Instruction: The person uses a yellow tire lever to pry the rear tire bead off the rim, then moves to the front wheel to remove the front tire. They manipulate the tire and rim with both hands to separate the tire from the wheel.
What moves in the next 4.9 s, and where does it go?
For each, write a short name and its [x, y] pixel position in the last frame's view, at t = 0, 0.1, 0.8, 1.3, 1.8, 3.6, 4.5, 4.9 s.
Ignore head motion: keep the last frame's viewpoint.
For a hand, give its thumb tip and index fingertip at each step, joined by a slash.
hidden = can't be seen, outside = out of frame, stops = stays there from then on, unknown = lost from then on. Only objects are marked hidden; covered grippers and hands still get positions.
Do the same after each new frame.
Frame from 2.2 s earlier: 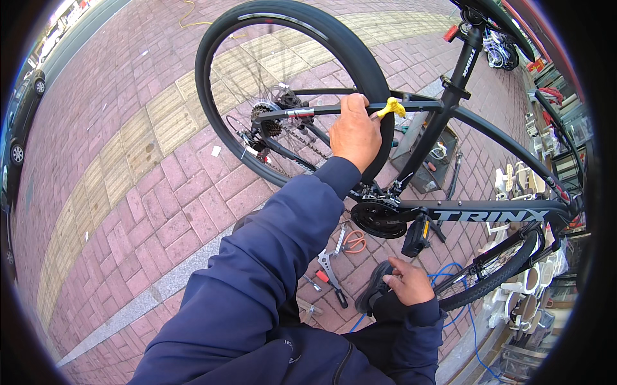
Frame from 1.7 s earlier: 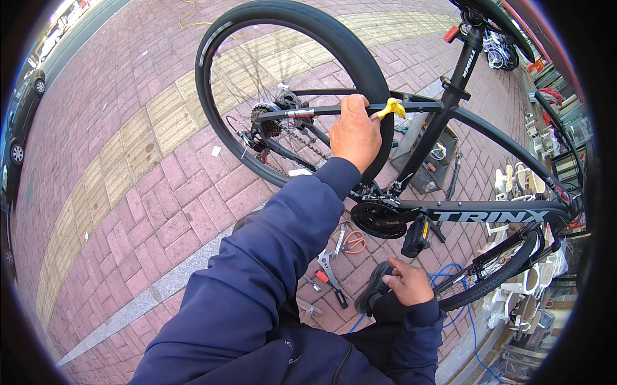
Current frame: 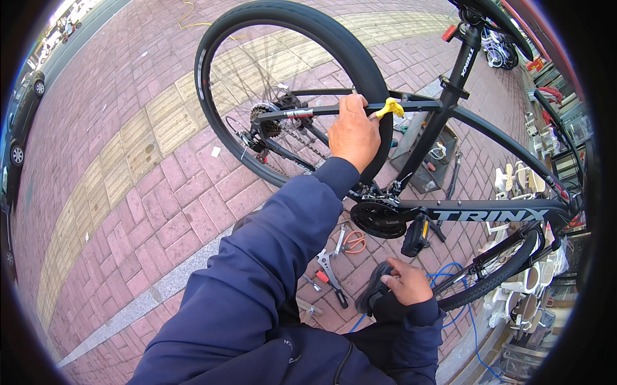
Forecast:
yellow T-handle tool: [389, 108] [389, 108] [390, 108] [390, 108] [390, 108] [389, 107] [378, 115] [440, 165]
black TRINX bicycle: [416, 160] [416, 160] [417, 160] [417, 160] [417, 160] [416, 159] [430, 141] [414, 160]
left hand: [376, 117]/[360, 104] [376, 116]/[361, 104] [376, 116]/[361, 104] [377, 117]/[361, 104] [377, 117]/[361, 104] [375, 116]/[361, 104] [373, 118]/[360, 105] [364, 125]/[364, 105]
right hand: [385, 280]/[390, 258] [385, 280]/[390, 258] [384, 280]/[390, 258] [385, 280]/[389, 258] [385, 280]/[390, 258] [384, 280]/[389, 259] [382, 118]/[376, 96] [442, 172]/[445, 162]

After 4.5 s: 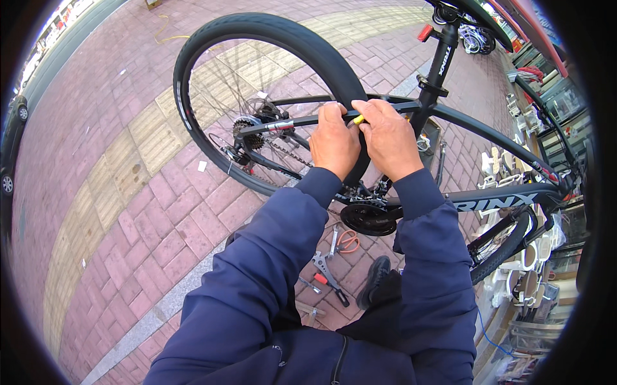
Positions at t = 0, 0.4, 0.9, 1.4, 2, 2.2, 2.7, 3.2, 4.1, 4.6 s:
yellow T-handle tool: [360, 119] [425, 162] [409, 196] [420, 207] [380, 216] [345, 220] [324, 231] [324, 225] [330, 219] [329, 219]
black TRINX bicycle: [413, 140] [398, 160] stops
left hand: [354, 123]/[341, 111] [347, 129]/[344, 110] [342, 121]/[325, 108] [339, 120]/[314, 110] [341, 119]/[330, 113] stops
right hand: [363, 123]/[355, 101] [427, 169]/[429, 158] [409, 201]/[412, 194] [418, 213]/[422, 202] [377, 225]/[385, 209] [344, 222]/[342, 217] [324, 220]/[324, 225] [324, 213]/[324, 218] [332, 205]/[328, 210] [330, 206]/[327, 211]

